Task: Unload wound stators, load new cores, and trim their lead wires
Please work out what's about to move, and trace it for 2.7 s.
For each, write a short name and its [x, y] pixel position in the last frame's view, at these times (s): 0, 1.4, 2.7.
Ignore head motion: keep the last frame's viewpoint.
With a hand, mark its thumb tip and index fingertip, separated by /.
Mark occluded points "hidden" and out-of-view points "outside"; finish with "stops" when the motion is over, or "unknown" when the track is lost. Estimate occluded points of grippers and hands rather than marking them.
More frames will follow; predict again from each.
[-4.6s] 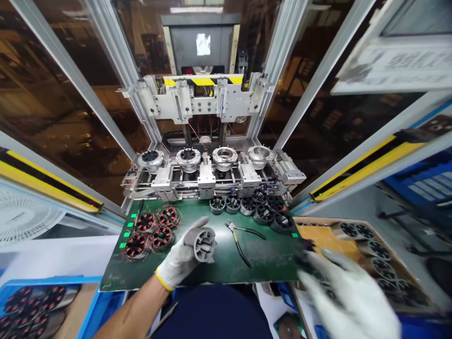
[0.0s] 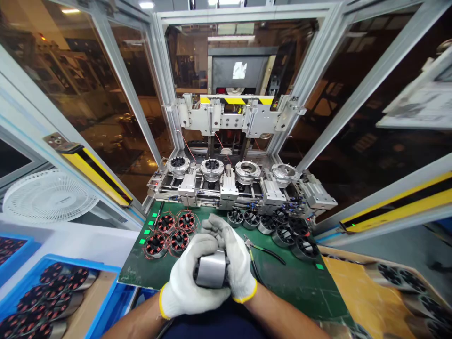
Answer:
steel stator core: [211, 269] [246, 168] [246, 169]
black plastic insulator cap: [227, 269] [255, 164] [247, 166]
left hand: [225, 285]/[219, 250] [196, 287]/[200, 262] [203, 262]/[203, 255]
right hand: [229, 226]/[215, 219] [251, 172]/[249, 164] [249, 188]/[247, 168]

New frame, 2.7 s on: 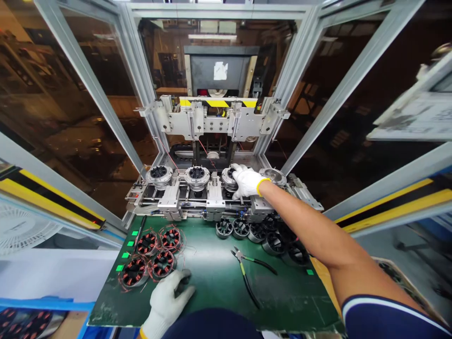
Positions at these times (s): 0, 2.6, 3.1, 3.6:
steel stator core: hidden [195, 277] [194, 277] [205, 278]
left hand: [188, 285]/[189, 275] [186, 259]/[198, 260] [186, 259]/[199, 260] [196, 260]/[208, 260]

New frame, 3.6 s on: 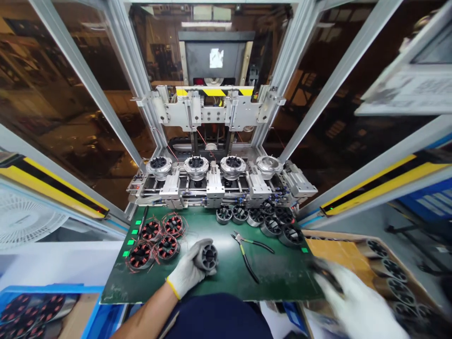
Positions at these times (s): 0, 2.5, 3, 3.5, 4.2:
steel stator core: [208, 257] [183, 249] [193, 254] [196, 267] [189, 267]
black plastic insulator cap: [323, 276] [172, 258] hidden hidden [175, 268]
black plastic insulator cap: hidden hidden hidden [245, 273] [205, 267]
left hand: [199, 242]/[209, 242] [163, 248]/[182, 228] [180, 252]/[190, 230] [205, 294]/[198, 244] [198, 299]/[194, 248]

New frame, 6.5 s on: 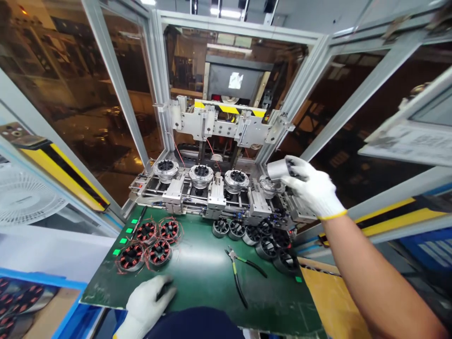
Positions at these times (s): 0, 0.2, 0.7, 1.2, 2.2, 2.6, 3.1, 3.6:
steel stator core: [278, 169] [279, 173] [276, 178] [276, 178] [270, 184] stops
black plastic insulator cap: [290, 168] [285, 169] [280, 175] [278, 174] [272, 182] stops
left hand: [171, 289]/[171, 283] [173, 282]/[172, 275] [173, 281]/[173, 276] [173, 282]/[173, 275] [174, 279]/[173, 274] stops
right hand: [282, 180]/[284, 164] [282, 178]/[277, 171] [281, 185]/[274, 180] [282, 184]/[275, 181] [295, 188]/[289, 177] [281, 191]/[269, 180] [277, 185]/[269, 180] [244, 185]/[232, 175]

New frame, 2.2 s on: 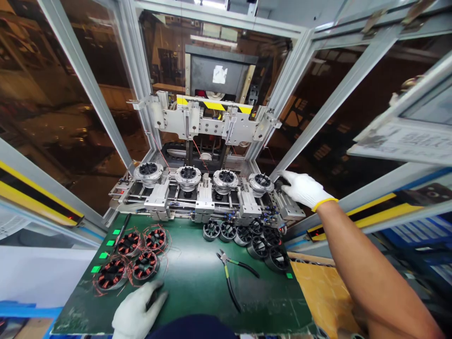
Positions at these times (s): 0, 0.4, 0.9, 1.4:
right hand: [283, 186]/[277, 174] [270, 189]/[258, 178] [266, 184]/[258, 178] [233, 185]/[221, 175]

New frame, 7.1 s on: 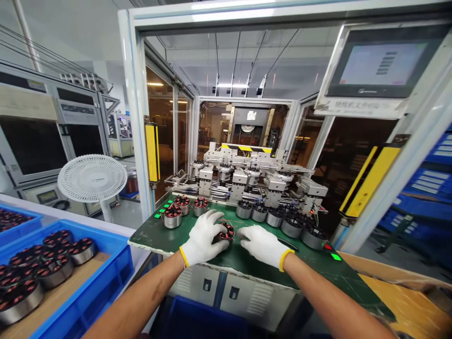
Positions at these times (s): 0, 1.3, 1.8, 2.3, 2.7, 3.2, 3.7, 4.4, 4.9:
copper-wound stator: [224, 234] [229, 233] [230, 233] [224, 242] [221, 239] stops
left hand: [226, 244]/[226, 232] [233, 235]/[234, 236] [234, 234]/[236, 233] [234, 239]/[234, 230] [221, 249]/[223, 235] [220, 231]/[226, 229] [219, 231]/[220, 229] [229, 233]/[219, 228] [189, 225]/[185, 233]
right hand: [245, 241]/[238, 239] [241, 231]/[243, 235] [245, 226]/[244, 234] [259, 223]/[256, 228] [247, 224]/[243, 229] [233, 231]/[231, 225] [267, 224]/[266, 215] [246, 245]/[243, 242] [244, 243]/[241, 239]

